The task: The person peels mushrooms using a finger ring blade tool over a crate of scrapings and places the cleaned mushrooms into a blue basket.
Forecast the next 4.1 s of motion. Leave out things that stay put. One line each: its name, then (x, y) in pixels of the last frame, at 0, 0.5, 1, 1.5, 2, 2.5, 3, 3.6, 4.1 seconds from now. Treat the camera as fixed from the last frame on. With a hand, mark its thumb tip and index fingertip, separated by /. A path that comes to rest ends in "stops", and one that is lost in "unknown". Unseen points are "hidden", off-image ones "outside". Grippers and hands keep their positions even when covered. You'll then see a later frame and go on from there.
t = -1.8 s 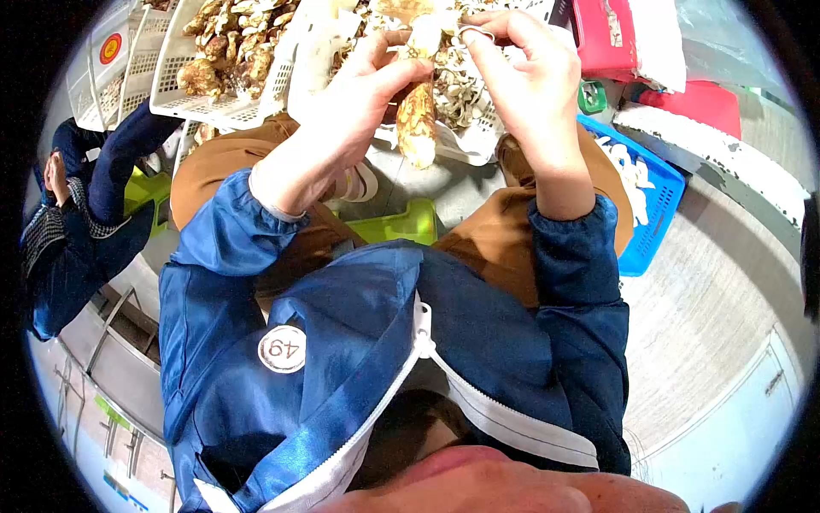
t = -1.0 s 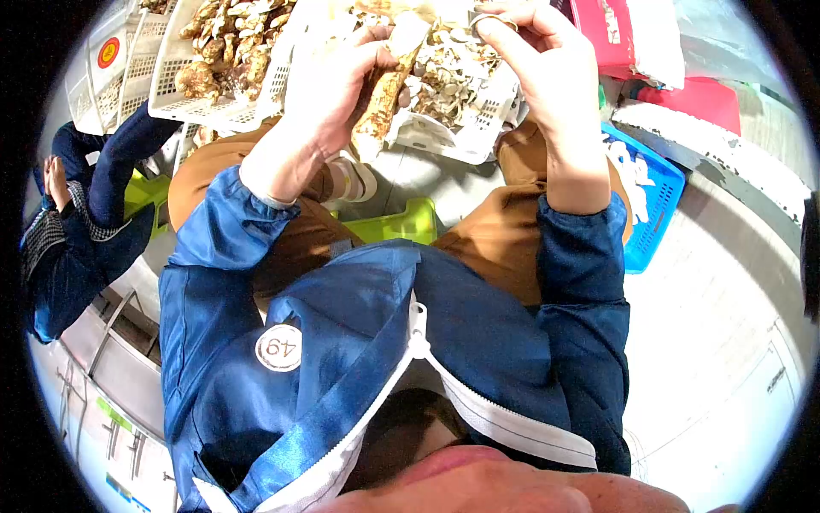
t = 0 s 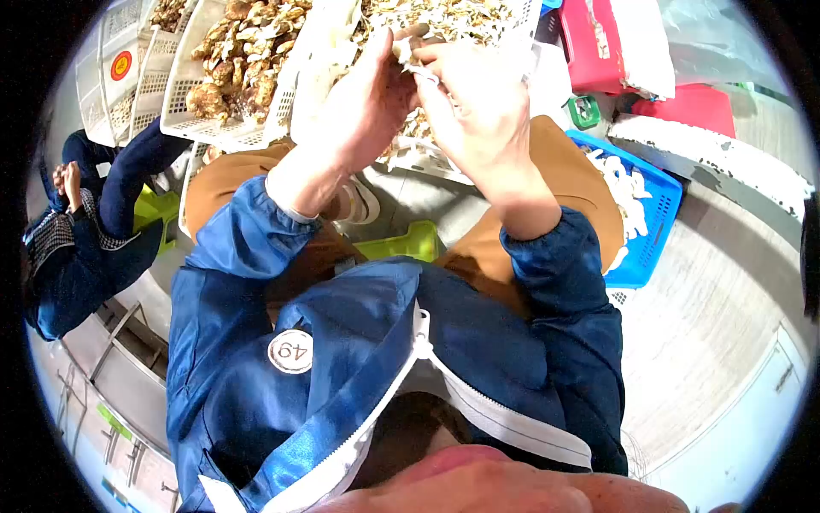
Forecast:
long-stemmed mushroom: (382, 116) (390, 132) stops
small mushroom cap piece: (407, 53) (393, 63) (389, 58) (383, 64) (382, 72) (390, 75) (376, 64) (379, 66) (390, 76)
metal ring blade tool: (420, 71) (478, 36) (405, 77) (400, 86) (400, 82) (403, 65) (451, 39) (399, 83) (409, 61)
left hand: (385, 30)/(433, 31) (362, 39)/(411, 31) (367, 32)/(409, 24) (358, 56)/(394, 49) (364, 49)/(401, 41) (375, 51)/(412, 48) (346, 41)/(393, 38) (365, 41)/(391, 23) (372, 57)/(391, 53)
right hand: (425, 78)/(429, 65) (481, 33)/(493, 30) (414, 87)/(422, 77) (404, 95)/(408, 79) (401, 86)/(407, 76) (412, 73)/(411, 65) (457, 46)/(456, 51) (405, 88)/(413, 74) (415, 74)/(420, 65)

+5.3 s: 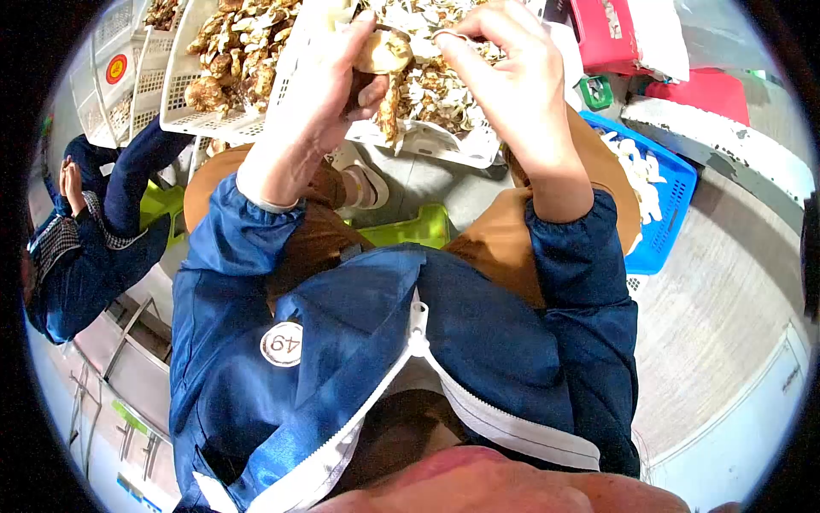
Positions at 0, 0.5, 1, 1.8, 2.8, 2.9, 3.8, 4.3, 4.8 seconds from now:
long-stemmed mushroom: (389, 105) (389, 105) (389, 105) (389, 105) (389, 105) (389, 105) (389, 105) (388, 92) (387, 85)
small mushroom cap piece: (383, 53) (389, 60) (371, 58) (376, 56) (387, 62) (387, 64) (391, 35) (569, 69) hidden
metal ring blade tool: (445, 35) (419, 62) (434, 47) (419, 55) (422, 63) (425, 62) hidden hidden (637, 236)
left hand: (371, 16)/(385, 36) (389, 44)/(393, 25) (348, 40)/(380, 37) (349, 39)/(382, 29) (368, 69)/(384, 19) (361, 70)/(378, 22) (360, 37)/outside (573, 111)/(611, 41) (394, 77)/(372, 57)
right hand: (458, 37)/(471, 43) (422, 68)/(426, 61) (446, 50)/(460, 49) (421, 67)/(427, 62) (429, 72)/(436, 64) (427, 65)/(432, 56) (447, 48)/(456, 49) (603, 29)/(591, 16) (640, 236)/(636, 235)

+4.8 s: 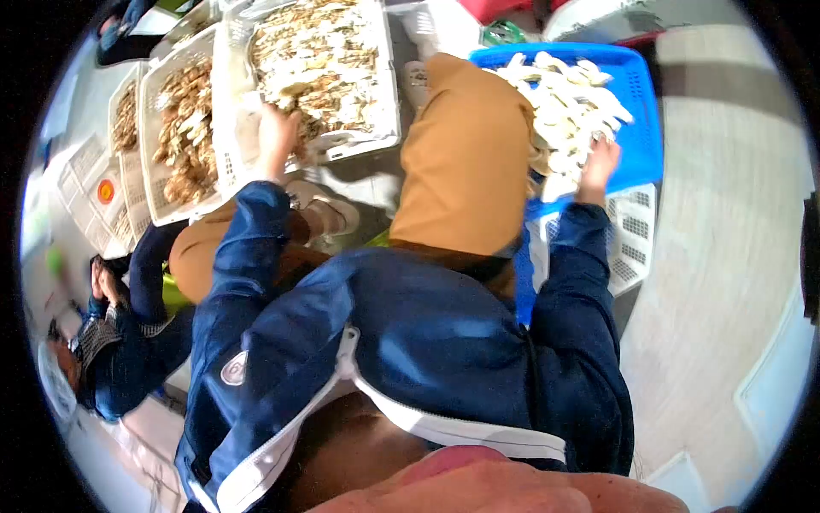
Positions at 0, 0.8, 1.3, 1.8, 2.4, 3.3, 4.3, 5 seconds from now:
long-stemmed mushroom: (295, 122) (214, 122) (211, 123) (219, 115) (224, 130) (229, 133) (234, 125) (237, 123)
metal ring blade tool: (598, 137) (197, 89) (194, 90) (200, 84) (235, 36) (251, 41) (218, 87) (225, 78)
left hand: (294, 113)/(274, 107) (198, 106)/(206, 92) (190, 105)/(204, 91) (195, 98)/(209, 84) (200, 113)/(225, 93) (206, 116)/(228, 97) (224, 106)/(235, 95) (229, 112)/(240, 102)
right hand: (602, 135)/(597, 137) (201, 87)/(205, 76) (199, 90)/(200, 81) (207, 83)/(206, 76) (234, 48)/(236, 43) (249, 49)/(255, 42) (224, 86)/(225, 76) (229, 77)/(227, 71)

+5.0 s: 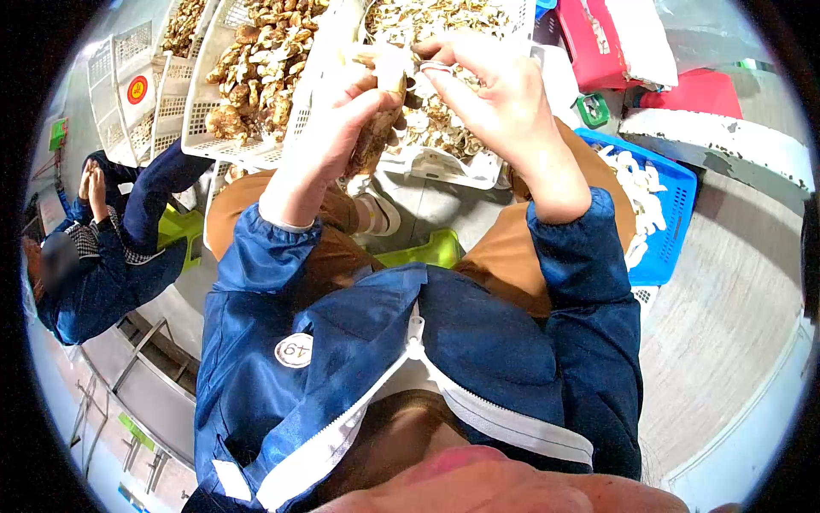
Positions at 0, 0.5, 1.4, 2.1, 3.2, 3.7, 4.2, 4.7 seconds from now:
long-stemmed mushroom: (381, 109) (382, 107) (377, 80) (380, 75) (389, 88) (381, 87) (388, 96) (391, 120)
metal ring blade tool: (429, 67) (467, 44) (435, 69) (434, 74) (433, 90) (422, 96) (431, 92) (427, 79)
left hand: (390, 97)/(402, 91) (395, 108)/(399, 101) (389, 94)/(380, 70) (396, 98)/(386, 73) (400, 115)/(404, 86) (391, 116)/(391, 88) (397, 114)/(397, 83) (377, 98)/(406, 72)
right hand: (435, 70)/(437, 60) (461, 52)/(465, 45) (441, 77)/(449, 75) (442, 82)/(435, 68) (439, 99)/(436, 81) (430, 103)/(420, 77) (436, 96)/(439, 85) (448, 80)/(456, 77)

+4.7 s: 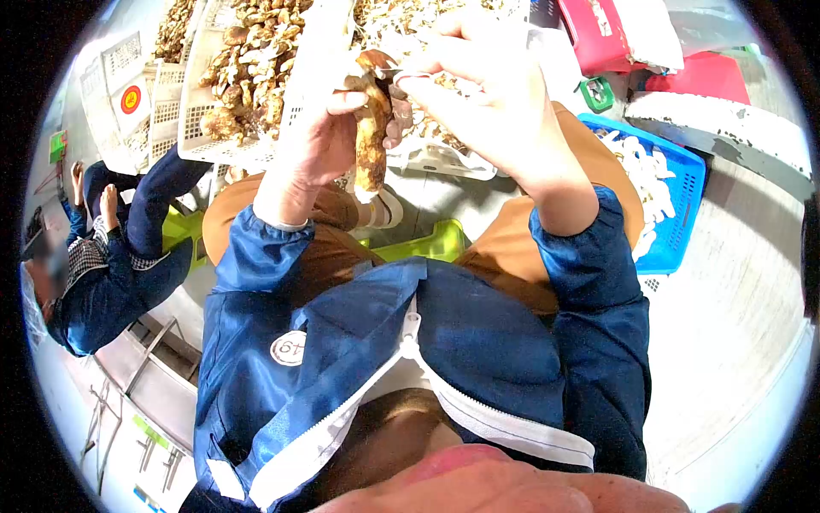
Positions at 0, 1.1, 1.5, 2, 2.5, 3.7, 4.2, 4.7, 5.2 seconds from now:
long-stemmed mushroom: (373, 118) (378, 96) (365, 118) (389, 126) (354, 130) (370, 114) (347, 75) (417, 67) (417, 71)
metal ring blade tool: (401, 74) (406, 66) (396, 71) (409, 62) (411, 57) (427, 72) (440, 34) (455, 31) (447, 41)
left hand: (354, 97)/(387, 65) (386, 122)/(395, 93) (335, 84)/(390, 72) (353, 80)/(402, 72) (337, 67)/(384, 89) (362, 123)/(375, 100) (363, 92)/(363, 54) (371, 136)/(381, 39) (347, 66)/(397, 45)
right hand: (424, 73)/(433, 69) (416, 76)/(412, 62) (403, 84)/(414, 66) (418, 67)/(419, 59) (421, 59)/(428, 51) (430, 78)/(436, 74) (442, 44)/(454, 52) (489, 31)/(472, 33) (468, 40)/(456, 39)

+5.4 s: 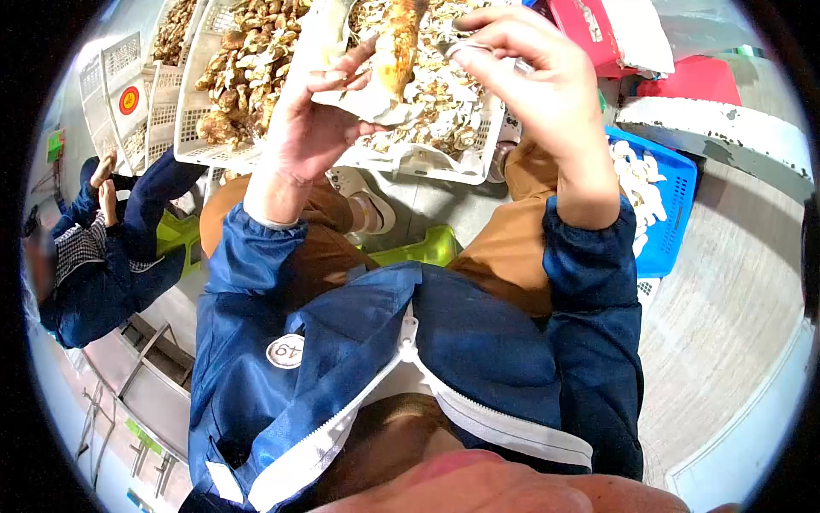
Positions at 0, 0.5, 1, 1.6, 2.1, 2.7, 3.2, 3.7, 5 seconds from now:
long-stemmed mushroom: (395, 62) (391, 68) (391, 79) (393, 85) (386, 80) (396, 87) (402, 84) (380, 78) (379, 76)
metal ring blade tool: (459, 49) (408, 93) (416, 88) (408, 88) (412, 85) (418, 81) (504, 17) (408, 108) (396, 106)
left hand: (333, 72)/(377, 47) (343, 75)/(368, 52) (347, 89)/(380, 62) (369, 89)/(376, 68) (355, 97)/(366, 62) (393, 109)/(383, 65) (381, 117)/(383, 75) (347, 78)/(367, 56) (361, 71)/(383, 54)
right hand: (459, 62)/(459, 55) (417, 96)/(418, 82) (424, 92)/(427, 80) (422, 93)/(413, 77) (571, 6)/(576, 4) (423, 85)/(427, 71) (516, 20)/(517, 12) (417, 117)/(421, 106) (403, 113)/(407, 105)

